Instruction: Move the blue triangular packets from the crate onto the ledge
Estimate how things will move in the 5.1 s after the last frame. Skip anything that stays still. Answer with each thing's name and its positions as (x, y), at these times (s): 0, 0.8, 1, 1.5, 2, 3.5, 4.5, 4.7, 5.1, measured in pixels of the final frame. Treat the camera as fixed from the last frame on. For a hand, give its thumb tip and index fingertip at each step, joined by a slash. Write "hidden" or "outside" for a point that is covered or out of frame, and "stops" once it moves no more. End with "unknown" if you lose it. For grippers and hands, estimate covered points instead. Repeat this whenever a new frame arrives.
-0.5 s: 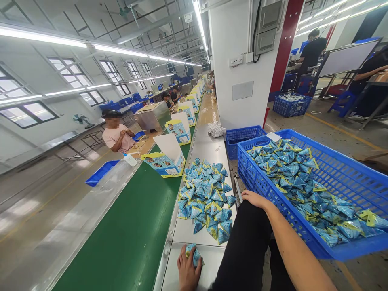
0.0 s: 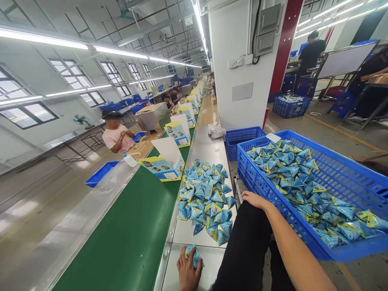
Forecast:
handful of blue triangular packets: (193, 255) (193, 255) (193, 255) (193, 254) (193, 254) (194, 254) (188, 254) (182, 252) (167, 217)
left hand: (196, 259)/(193, 249) (196, 259)/(193, 250) (196, 259)/(193, 249) (196, 259)/(193, 249) (196, 258)/(193, 249) (199, 260)/(193, 248) (197, 262)/(193, 247) (192, 254)/(186, 242) (186, 214)/(177, 207)

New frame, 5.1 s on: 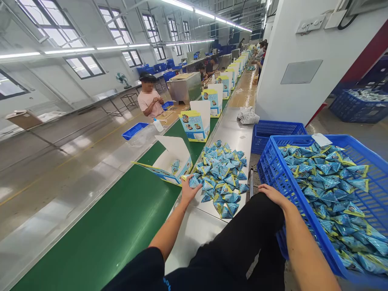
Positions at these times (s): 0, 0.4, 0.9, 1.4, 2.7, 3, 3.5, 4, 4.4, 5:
handful of blue triangular packets: (192, 181) (178, 162) (155, 199) stops
pair of blue triangular packets: hidden hidden (205, 191) (205, 196) (201, 209) (197, 207) (202, 208) (204, 207) stops
left hand: (199, 184)/(193, 176) (186, 163)/(177, 158) (209, 195)/(206, 184) (205, 204)/(208, 197) (201, 220)/(206, 214) (198, 218)/(202, 211) (205, 217)/(202, 204) (206, 212)/(204, 205) stops

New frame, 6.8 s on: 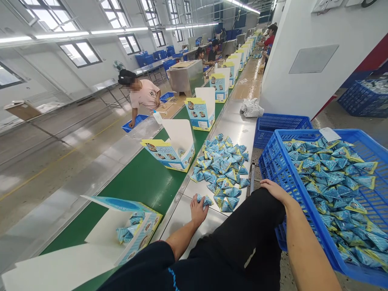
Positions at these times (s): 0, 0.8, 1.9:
pair of blue triangular packets: (205, 200) (205, 199) (200, 173)
left hand: (205, 205)/(204, 198) (205, 204)/(204, 197) (206, 176)/(202, 173)

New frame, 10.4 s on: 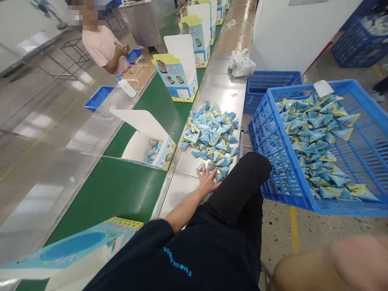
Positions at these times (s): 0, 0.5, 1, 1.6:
blue plastic crate of packets: (318, 147) (336, 151) (340, 156) (340, 159)
small bunch of blue triangular packets: (203, 168) (201, 164) (196, 163) (193, 179)
left hand: (220, 181)/(216, 168) (210, 170)/(206, 164) (203, 170)/(199, 162) (196, 182)/(193, 175)

